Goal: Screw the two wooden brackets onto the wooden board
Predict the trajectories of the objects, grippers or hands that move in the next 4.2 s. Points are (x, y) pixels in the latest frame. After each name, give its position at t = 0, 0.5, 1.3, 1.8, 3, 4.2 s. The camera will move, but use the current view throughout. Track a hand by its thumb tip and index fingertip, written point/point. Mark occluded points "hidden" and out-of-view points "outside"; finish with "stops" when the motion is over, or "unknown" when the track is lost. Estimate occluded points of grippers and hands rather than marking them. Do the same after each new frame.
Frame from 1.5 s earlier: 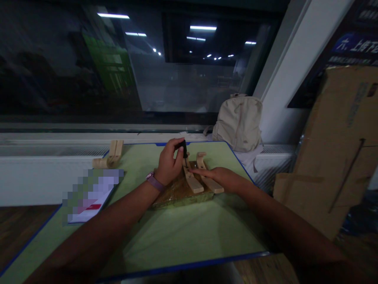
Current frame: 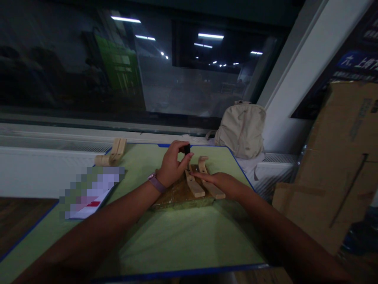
left hand: (191, 153)/(190, 143) (187, 151)/(189, 141) stops

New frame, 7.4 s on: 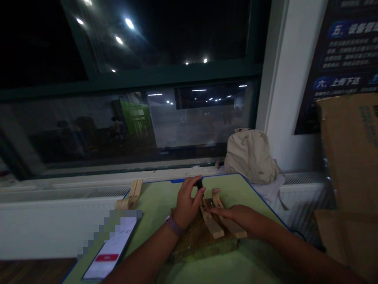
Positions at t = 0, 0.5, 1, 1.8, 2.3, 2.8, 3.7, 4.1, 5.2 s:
left hand: (202, 187)/(202, 178) (201, 187)/(202, 177) (200, 187)/(199, 178) (200, 186)/(198, 179) (198, 186)/(196, 175) (200, 186)/(198, 175) (202, 188)/(201, 176) (198, 186)/(197, 172) (201, 185)/(197, 172)

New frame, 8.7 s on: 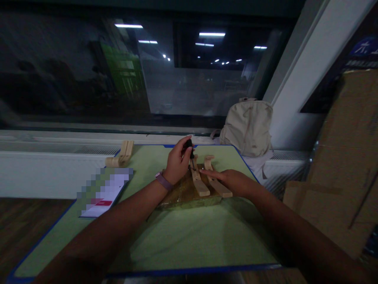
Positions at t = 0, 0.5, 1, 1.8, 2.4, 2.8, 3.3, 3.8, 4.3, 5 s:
right hand: (219, 185)/(202, 171) (216, 174)/(208, 169) (214, 174)/(207, 170) (225, 177)/(199, 181) (217, 164)/(225, 173) (214, 169)/(220, 177) (215, 172)/(218, 177) (212, 166)/(207, 166) stops

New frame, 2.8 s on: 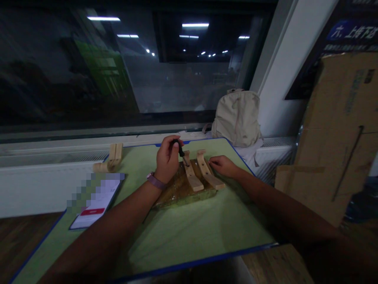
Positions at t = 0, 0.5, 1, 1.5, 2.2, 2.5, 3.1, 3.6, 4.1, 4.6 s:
left hand: (178, 143)/(180, 138) (178, 143)/(178, 136) (180, 144)/(180, 136) (181, 145)/(181, 136) (178, 144)/(180, 138) (185, 146)/(184, 138) stops
right hand: (208, 163)/(214, 170) (209, 166)/(212, 171) (205, 160)/(200, 161) stops

